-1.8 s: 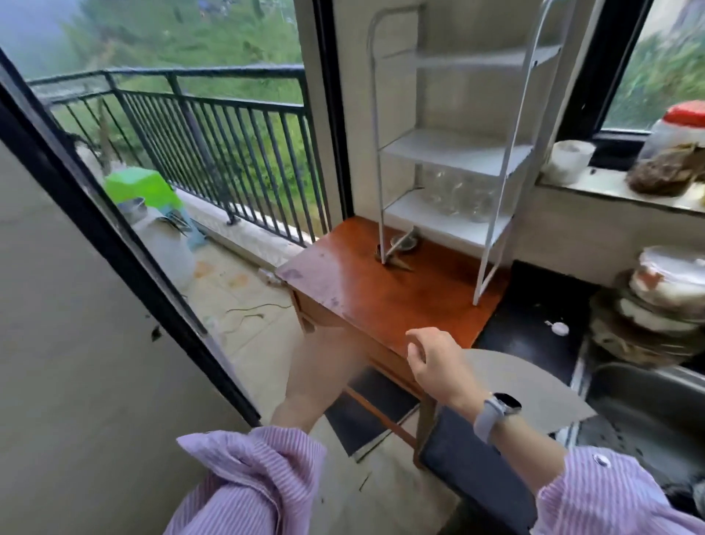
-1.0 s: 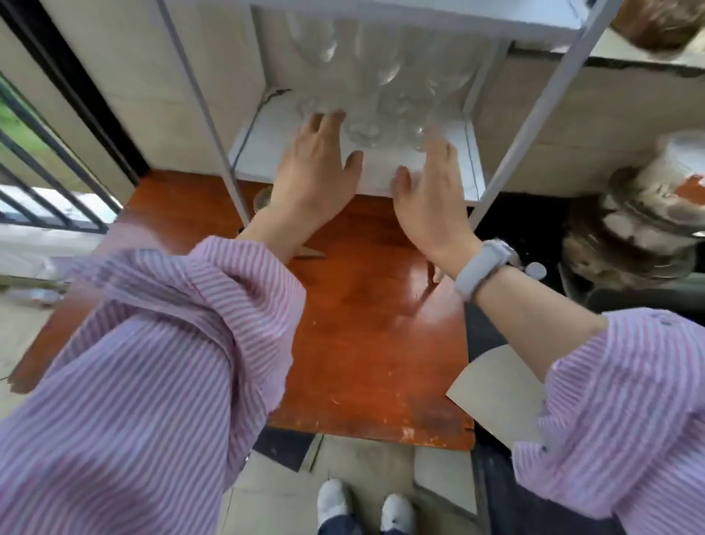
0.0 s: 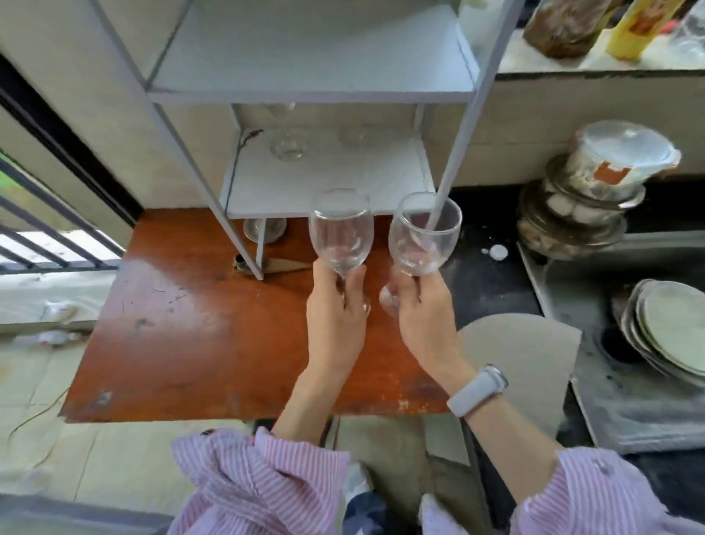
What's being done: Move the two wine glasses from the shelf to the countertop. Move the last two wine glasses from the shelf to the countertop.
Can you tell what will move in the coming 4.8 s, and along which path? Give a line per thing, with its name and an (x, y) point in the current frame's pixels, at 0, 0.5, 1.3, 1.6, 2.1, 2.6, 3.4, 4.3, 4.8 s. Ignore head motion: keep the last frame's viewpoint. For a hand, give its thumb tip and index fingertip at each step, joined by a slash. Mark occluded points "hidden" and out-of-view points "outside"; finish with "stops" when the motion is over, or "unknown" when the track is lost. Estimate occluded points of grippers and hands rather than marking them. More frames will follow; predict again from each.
clear wine glass: (342, 237) outside hidden hidden hidden hidden hidden hidden hidden
clear wine glass: (422, 240) outside hidden hidden hidden hidden hidden hidden hidden
left hand: (358, 265)/(356, 265) outside unknown
right hand: (396, 265)/(388, 275) outside unknown

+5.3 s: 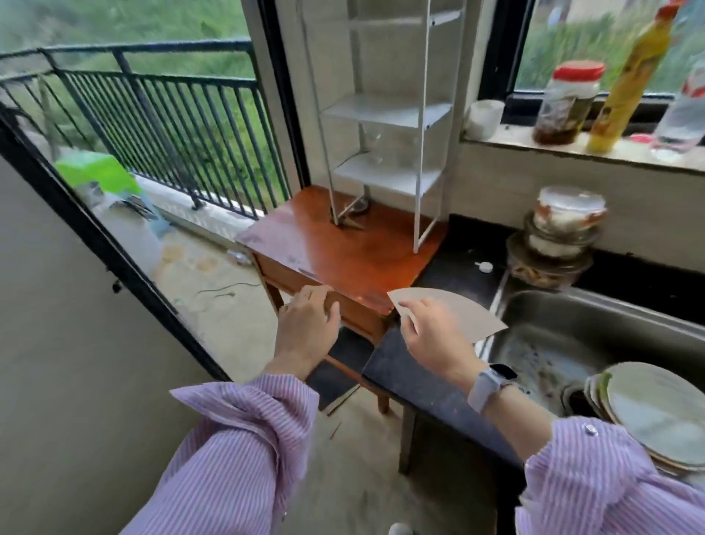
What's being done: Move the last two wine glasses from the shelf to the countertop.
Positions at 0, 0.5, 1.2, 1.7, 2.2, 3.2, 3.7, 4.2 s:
clear wine glass: (376, 143) (376, 143) (376, 143) (375, 135) (359, 150) outside hidden hidden
clear wine glass: hidden (409, 142) (409, 142) (414, 140) (393, 156) outside hidden hidden
left hand: (334, 302)/(330, 287) (333, 212)/(334, 205) (367, 163)/(367, 149) (377, 149)/(374, 140) (362, 164)/(361, 162) outside unknown
right hand: (402, 314)/(398, 301) (371, 220)/(371, 211) (392, 164)/(401, 154) (403, 155)/(415, 145) (383, 167)/(385, 170) outside unknown

